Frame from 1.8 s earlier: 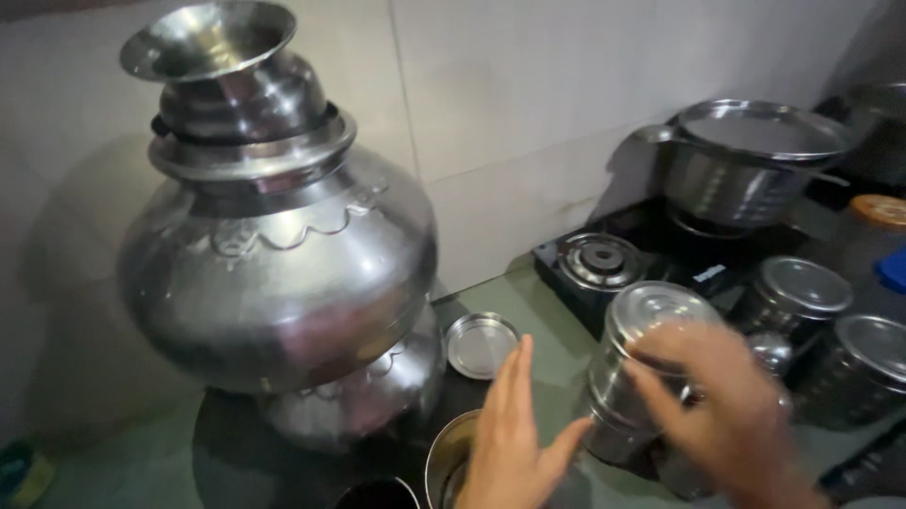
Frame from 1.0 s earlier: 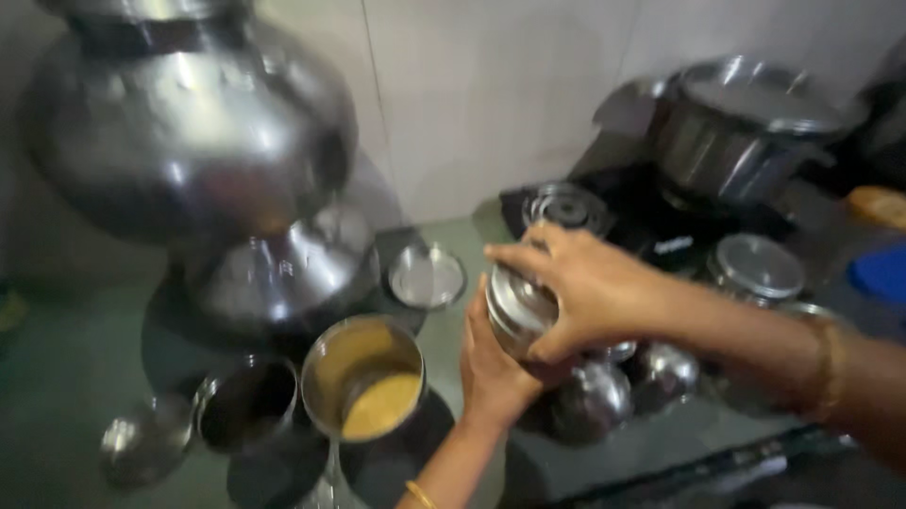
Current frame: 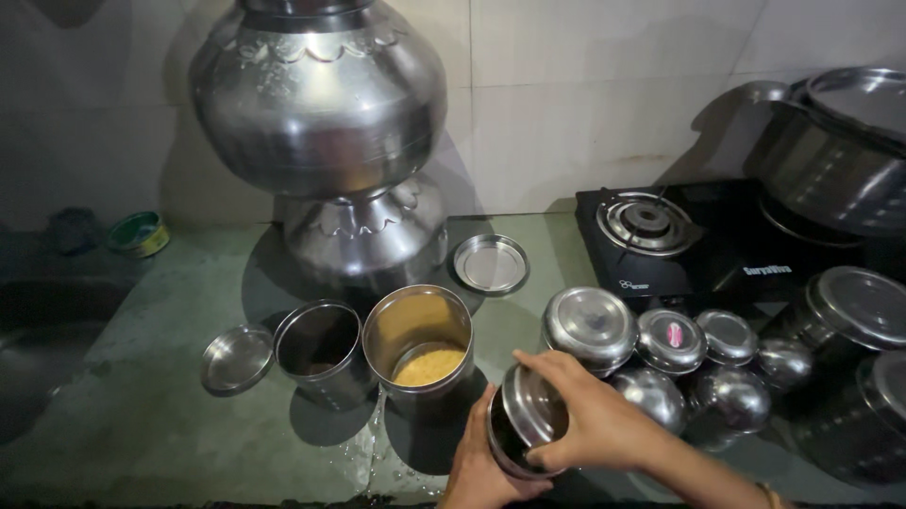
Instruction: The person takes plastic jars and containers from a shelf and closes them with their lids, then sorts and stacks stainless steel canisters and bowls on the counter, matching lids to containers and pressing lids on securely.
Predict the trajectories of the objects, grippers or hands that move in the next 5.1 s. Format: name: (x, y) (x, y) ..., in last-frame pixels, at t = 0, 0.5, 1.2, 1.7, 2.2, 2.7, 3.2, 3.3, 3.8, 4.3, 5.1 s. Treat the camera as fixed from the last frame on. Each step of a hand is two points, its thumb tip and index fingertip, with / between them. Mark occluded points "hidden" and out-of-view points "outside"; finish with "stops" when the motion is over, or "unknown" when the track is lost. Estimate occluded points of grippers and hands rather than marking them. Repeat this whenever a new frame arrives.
medium steel canister: (507, 441) (512, 419) (494, 400) stops
flat steel lid: (534, 407) (563, 388) (578, 237) (546, 291) (538, 296) (541, 280) stops
deep steel lid: (589, 325) (589, 325) (589, 325) (589, 325) (589, 325) (589, 325) (608, 301) (608, 302) (613, 299) (566, 230) (527, 241)
left hand: (546, 491)/(484, 384) (526, 483)/(461, 384) (611, 373)/(582, 296) (572, 347)/(576, 313) (565, 341)/(572, 315) (590, 359)/(574, 304) (605, 356)/(618, 267) (602, 354)/(615, 269) (607, 345)/(614, 268) (558, 225)/(554, 206) (551, 328)/(535, 284)
right hand: (541, 464)/(514, 348) (556, 437)/(565, 331) (597, 231)/(592, 235) (561, 281)/(556, 281) (555, 284)/(543, 282) (567, 256)/(560, 243) (611, 351)/(630, 264) (603, 350)/(627, 260) (603, 350)/(631, 258) (611, 249)/(607, 227) (546, 243)/(539, 259)

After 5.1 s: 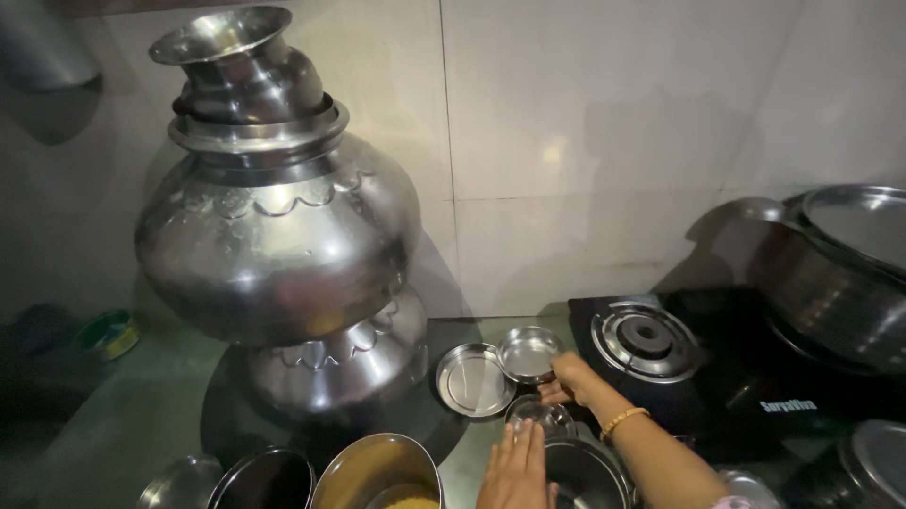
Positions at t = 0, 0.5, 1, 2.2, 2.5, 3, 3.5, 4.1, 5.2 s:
domed steel lid: hidden hidden hidden outside outside outside outside outside (699, 422)
left hand: (551, 486)/(533, 424) (542, 480)/(534, 432) (525, 473)/(530, 427) outside outside outside outside outside outside
right hand: (552, 356)/(545, 372) (557, 358)/(554, 365) (549, 358)/(548, 371) outside outside outside outside outside (688, 454)/(684, 373)

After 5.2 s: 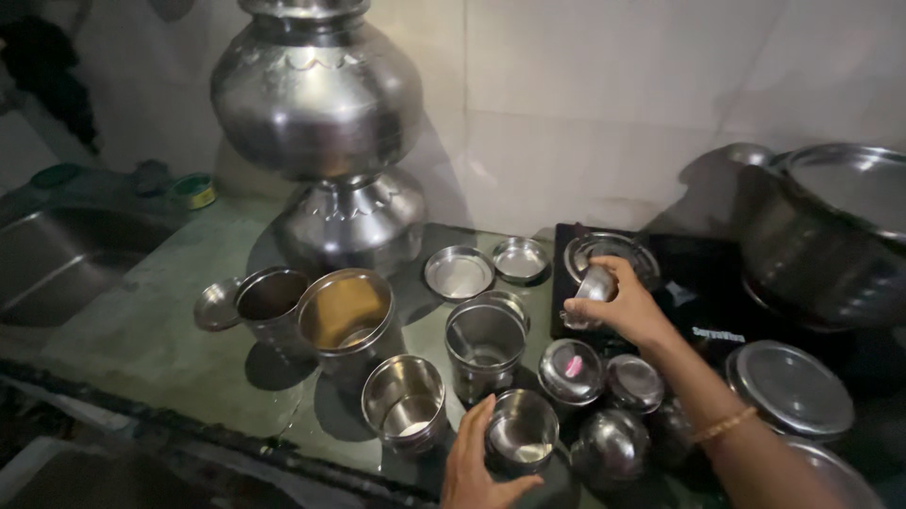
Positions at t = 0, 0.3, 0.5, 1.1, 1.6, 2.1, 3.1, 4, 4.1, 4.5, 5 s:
small steel canister: (521, 431) (546, 413) stops
domed steel lid: (590, 296) (610, 297) (616, 296) (612, 283) stops
steel lid with pink sticker: (572, 370) (572, 370) (572, 370) (572, 370) (575, 364) (578, 362) (582, 359) (665, 282) (668, 288) (660, 306) (659, 298)
left hand: (539, 478)/(491, 395) (574, 437)/(550, 374) (589, 416)/(567, 346) (590, 402)/(582, 319) (571, 404)/(592, 334) (567, 395)/(589, 335) (575, 390)/(593, 331) (639, 313)/(619, 282) (635, 341)/(617, 298) (603, 388)/(611, 336) (586, 366)/(608, 329)
right hand: (568, 308)/(593, 262) (584, 302)/(624, 274) (591, 301)/(632, 277) (603, 319)/(625, 281) (576, 403)/(596, 311) (585, 403)/(600, 312) (587, 404)/(604, 313) (694, 284)/(692, 284) (702, 289)/(701, 293) (691, 302)/(694, 300) (693, 290)/(694, 292)

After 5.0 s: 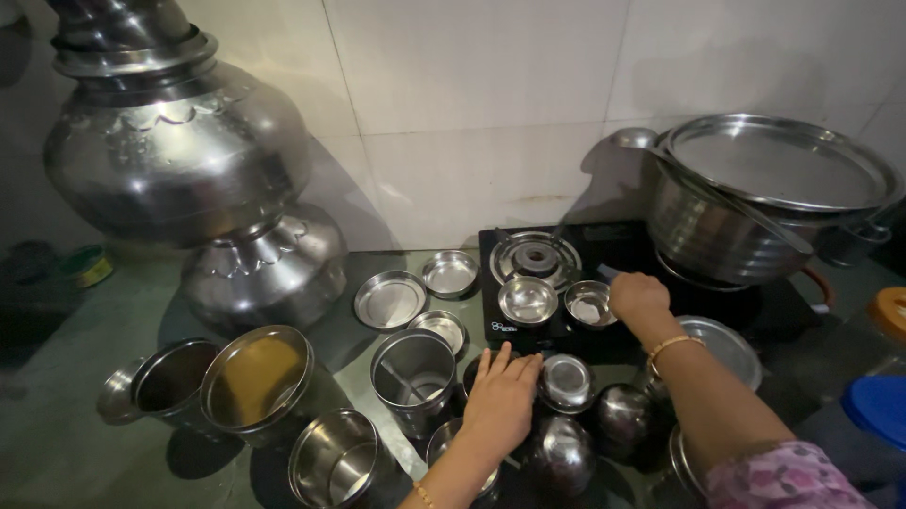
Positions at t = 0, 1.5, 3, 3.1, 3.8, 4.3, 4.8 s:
narrow steel canister: (565, 404) (571, 363) (582, 384) (587, 389) (583, 390) (576, 385) (566, 383)
small steel lid: (565, 380) (586, 346) (655, 298) (657, 301) (624, 280) (623, 279) (631, 289)
left hand: (522, 395)/(537, 353) (606, 395)/(566, 320) (589, 424)/(577, 339) (592, 430)/(584, 344) (598, 423)/(577, 357) (596, 420)/(569, 347) outside/(581, 432)
right hand: (619, 291)/(622, 292) (602, 387)/(565, 316) (637, 296)/(667, 281) (640, 297)/(677, 286) (611, 289)/(636, 291) (617, 298)/(625, 273) outside/(607, 408)

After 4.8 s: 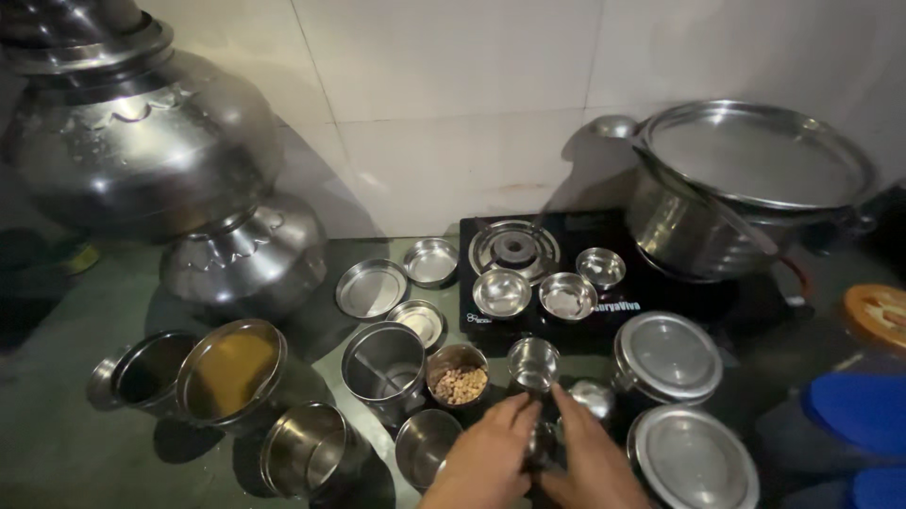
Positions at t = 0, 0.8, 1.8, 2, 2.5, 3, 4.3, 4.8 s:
domed steel lid: (539, 443) (542, 459) (510, 424) (518, 411) (556, 243) (527, 223) (537, 230) (537, 230)
small domed steel lid: (589, 400) (589, 400) (589, 400) (589, 400) (589, 400) (589, 400) hidden (578, 378)
left hand: (524, 477)/(533, 405) (534, 498)/(543, 432) (502, 419)/(521, 378) (501, 401)/(526, 364) (523, 310)/(502, 275) (514, 304)/(501, 267) (583, 423)/(585, 380) (583, 417)/(576, 350)
right hand: (549, 479)/(558, 383) (513, 494)/(555, 425) (502, 494)/(551, 401) (497, 457)/(533, 360) (543, 272)/(567, 216) (520, 246)/(538, 211) (588, 377)/(581, 364) (569, 455)/(586, 440)

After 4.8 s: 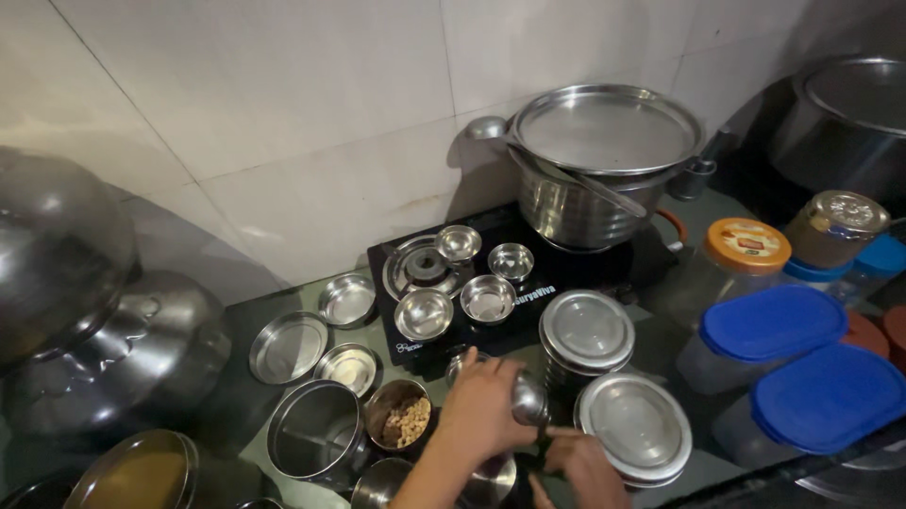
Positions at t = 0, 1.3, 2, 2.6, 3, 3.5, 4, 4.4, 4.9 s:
tiny steel canister: (527, 416) (527, 407) (528, 398) (518, 383) stops
small domed steel lid: (525, 396) (483, 370) (421, 341) (379, 308) (348, 341) (359, 364) (357, 369) (338, 354) (338, 354)
left hand: (538, 436)/(519, 366) (510, 385)/(470, 342) (393, 321)/(422, 320) (360, 291)/(378, 292) (342, 335)/(345, 334) (342, 374)/(337, 380) (337, 361)/(335, 360) (422, 323)/(419, 298) (592, 448)/(569, 367)
right hand: (533, 474)/(546, 457) (505, 438)/(546, 377) (507, 420)/(551, 378) (520, 437)/(555, 377) (446, 371)/(452, 327) (357, 360)/(352, 352) (349, 349)/(343, 339) (452, 366)/(444, 315) (608, 456)/(613, 343)

